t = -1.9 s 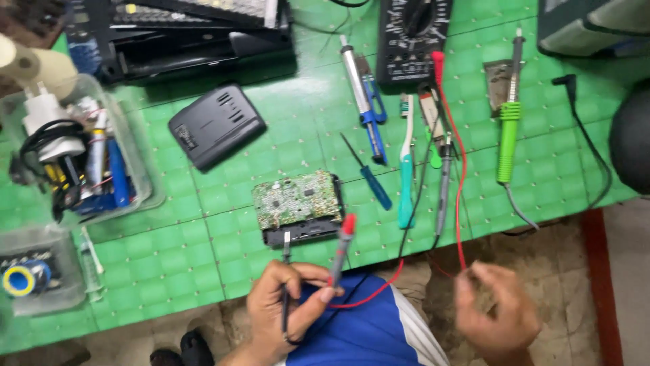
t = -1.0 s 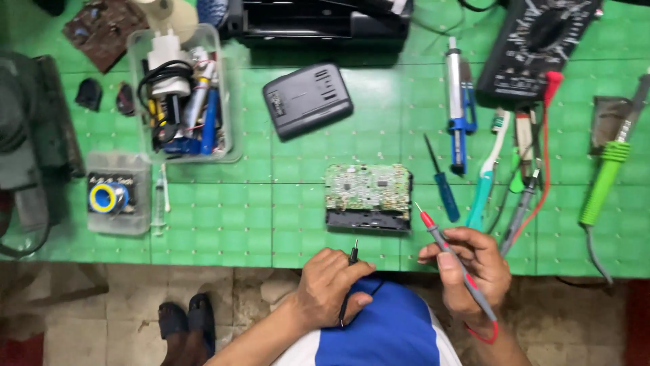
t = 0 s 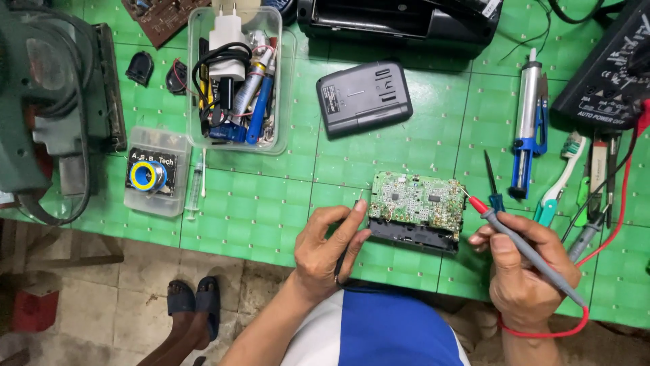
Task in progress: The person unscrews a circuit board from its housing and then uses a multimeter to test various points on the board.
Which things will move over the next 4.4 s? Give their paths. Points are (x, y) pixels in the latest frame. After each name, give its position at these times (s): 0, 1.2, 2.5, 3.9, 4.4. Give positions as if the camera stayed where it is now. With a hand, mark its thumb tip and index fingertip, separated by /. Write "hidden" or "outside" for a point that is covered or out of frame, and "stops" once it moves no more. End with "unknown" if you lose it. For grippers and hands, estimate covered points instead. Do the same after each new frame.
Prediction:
red and grey multimeter probe: (526, 249) (476, 235) (472, 235) (465, 233) (466, 234)
black multimeter probe: (345, 247) (351, 236) (351, 226) stops
left hand: (365, 226)/(360, 204) (375, 219)/(372, 206) (378, 214)/(376, 206) stops
right hand: (498, 236)/(504, 216) (439, 223)/(438, 214) (436, 223)/(436, 214) (430, 224)/(430, 216) (430, 223)/(431, 215)

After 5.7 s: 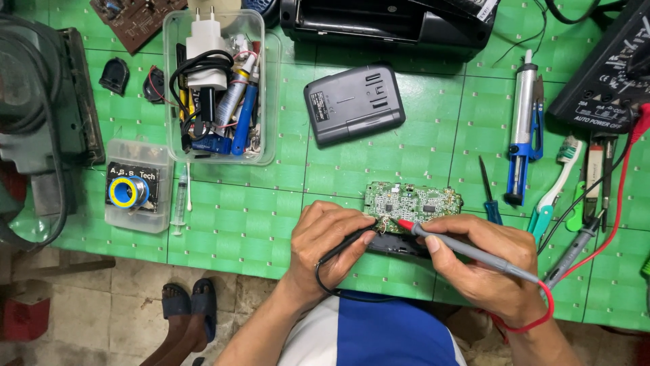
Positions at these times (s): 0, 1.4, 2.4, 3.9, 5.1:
red and grey multimeter probe: (466, 249) (456, 246) (457, 245) (457, 245) outside
black digital multimeter: (611, 68) (611, 68) (611, 68) (611, 68) outside
right hand: (430, 238)/(429, 229) (422, 236)/(421, 226) (422, 234)/(421, 226) (421, 233)/(423, 222) outside

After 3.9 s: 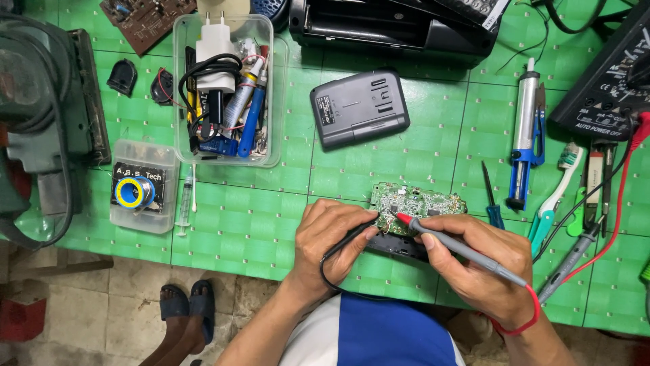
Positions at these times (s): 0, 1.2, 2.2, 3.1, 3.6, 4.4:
red and grey multimeter probe: (460, 248) outside (646, 91) (643, 90) outside outside
black digital multimeter: (613, 76) outside outside outside outside outside
right hand: (425, 236)/(427, 225) outside outside outside/(647, 95) outside outside

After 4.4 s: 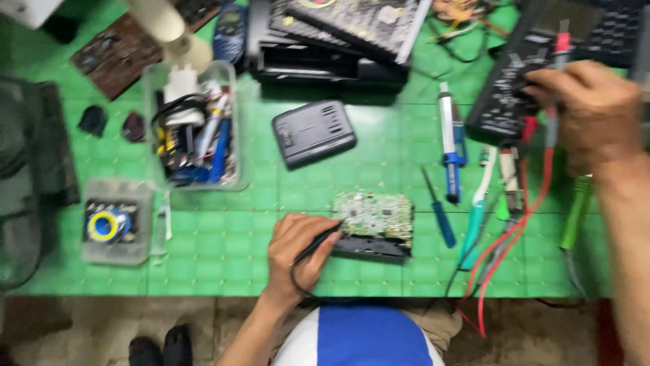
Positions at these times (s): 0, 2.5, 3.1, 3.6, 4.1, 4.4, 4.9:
red and grey multimeter probe: (557, 86) (568, 82) (567, 81) (560, 82) (498, 174) (444, 256) (415, 247)
black digital multimeter: (523, 63) (519, 72) (518, 73) (515, 74) (527, 71) stops
right hand: (528, 84)/(533, 74) (534, 95)/(541, 74) (530, 76)/(529, 62) (529, 90)/(537, 74) (567, 163)/(570, 138) (417, 248)/(416, 228) (389, 240)/(392, 233)

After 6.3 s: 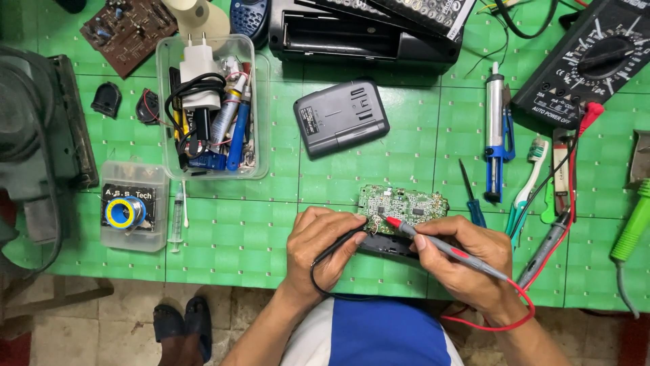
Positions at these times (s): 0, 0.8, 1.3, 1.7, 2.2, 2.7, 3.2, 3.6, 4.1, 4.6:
red and grey multimeter probe: (445, 247) (441, 242) (448, 241) (447, 242) (447, 241) (442, 240) (445, 241) (449, 244) (438, 233) (438, 231)
right hand: (418, 236)/(422, 231) (420, 235)/(417, 226) (422, 233)/(423, 225) (422, 233)/(423, 227) (420, 231)/(421, 225) (420, 234)/(417, 225) (420, 233)/(418, 225) (421, 233)/(422, 226) (413, 227)/(413, 219) (413, 225)/(412, 217)

